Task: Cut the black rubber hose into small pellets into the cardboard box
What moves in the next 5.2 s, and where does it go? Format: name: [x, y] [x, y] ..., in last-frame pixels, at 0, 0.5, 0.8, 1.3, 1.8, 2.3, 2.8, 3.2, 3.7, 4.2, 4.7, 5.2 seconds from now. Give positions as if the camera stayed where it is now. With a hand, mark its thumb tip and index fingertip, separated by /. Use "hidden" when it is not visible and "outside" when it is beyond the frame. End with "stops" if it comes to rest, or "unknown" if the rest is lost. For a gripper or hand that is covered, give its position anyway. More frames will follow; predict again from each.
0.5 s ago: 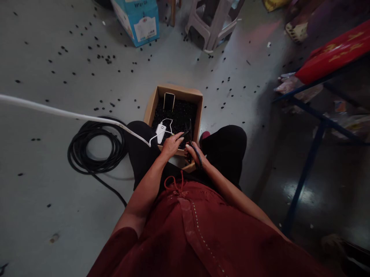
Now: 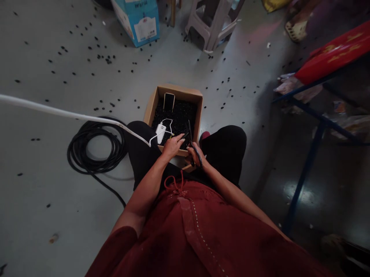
large black scissors: [192, 146] [192, 145] [191, 145] [192, 145] [192, 146] [192, 146] [191, 146] [190, 146] [193, 146] [195, 143] [212, 140] [210, 142]
black rubber hose: [180, 138] [180, 139] [180, 139] [179, 137] [180, 137] [180, 138] [180, 138] [179, 138] [179, 136] [182, 140] [184, 151] [180, 161]
left hand: [183, 139]/[185, 134] [183, 140]/[183, 135] [182, 140]/[183, 135] [180, 139]/[182, 135] [181, 138]/[182, 134] [182, 139]/[183, 135] [181, 139]/[182, 135] [180, 139]/[181, 135] [180, 136]/[182, 138] [184, 142]/[185, 138] [187, 153]/[190, 148] [184, 166]/[184, 153]

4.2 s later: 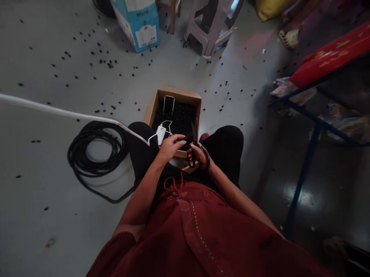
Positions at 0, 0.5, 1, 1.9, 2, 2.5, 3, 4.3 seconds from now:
large black scissors: [195, 143] [212, 139] [210, 140] [218, 137] [210, 140] [199, 149] [190, 156] [194, 149]
black rubber hose: [182, 139] [184, 149] [181, 159] [172, 160] [177, 160] [174, 147] [175, 146] [179, 139]
left hand: [185, 142]/[186, 137] [187, 151]/[190, 147] [184, 164]/[185, 152] [165, 167]/[162, 157] [176, 166]/[174, 154] [175, 151]/[177, 144] [176, 148]/[178, 145] [181, 140]/[181, 136]
right hand: [191, 145]/[191, 145] [197, 151]/[202, 141] [196, 152]/[202, 141] [200, 148]/[207, 139] [194, 153]/[200, 142] [193, 155]/[193, 148] [185, 164]/[184, 157] [189, 151]/[190, 153]

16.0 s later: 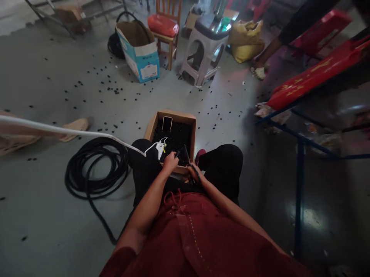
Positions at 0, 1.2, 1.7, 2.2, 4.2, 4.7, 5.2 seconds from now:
large black scissors: [190, 163] hidden [186, 167] [187, 166] [194, 128] [190, 115] [192, 121]
black rubber hose: [175, 156] [176, 158] [177, 158] [177, 159] [184, 149] [181, 136] [171, 134]

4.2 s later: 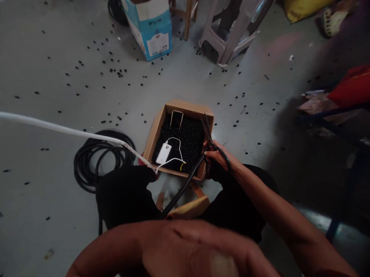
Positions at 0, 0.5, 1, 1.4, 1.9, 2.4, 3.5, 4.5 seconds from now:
large black scissors: [210, 143] [205, 126] [207, 130] [197, 146] [200, 146] [201, 150] [201, 154] [204, 141]
black rubber hose: [192, 174] [190, 158] [177, 150] [174, 152] [176, 156] [180, 161] [182, 163] [180, 155]
right hand: [204, 153]/[205, 145] [198, 137]/[200, 128] [200, 137]/[203, 132] [191, 154]/[194, 145] [193, 148]/[196, 145] [201, 154]/[200, 153] [202, 158]/[203, 157] [198, 144]/[200, 145]

